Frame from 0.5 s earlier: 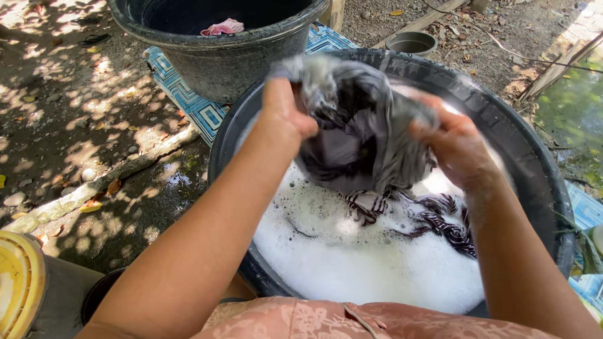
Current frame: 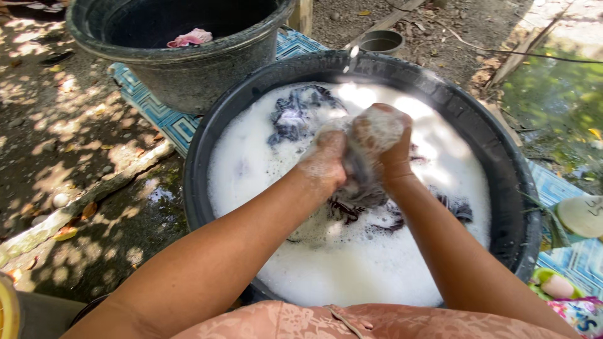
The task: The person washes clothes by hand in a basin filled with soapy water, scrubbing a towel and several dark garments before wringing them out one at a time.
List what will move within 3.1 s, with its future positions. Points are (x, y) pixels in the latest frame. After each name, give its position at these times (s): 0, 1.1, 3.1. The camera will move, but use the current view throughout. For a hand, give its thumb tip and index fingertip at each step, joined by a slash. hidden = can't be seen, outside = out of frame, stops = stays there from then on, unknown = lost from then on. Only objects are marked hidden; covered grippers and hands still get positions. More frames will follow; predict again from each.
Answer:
wet gray garment: (363, 160) (375, 112) (376, 180)
left hand: (351, 123)/(363, 129) (274, 95)/(295, 95) (368, 120)/(378, 134)
right hand: (353, 114)/(350, 121) (455, 84)/(445, 81) (372, 122)/(379, 123)

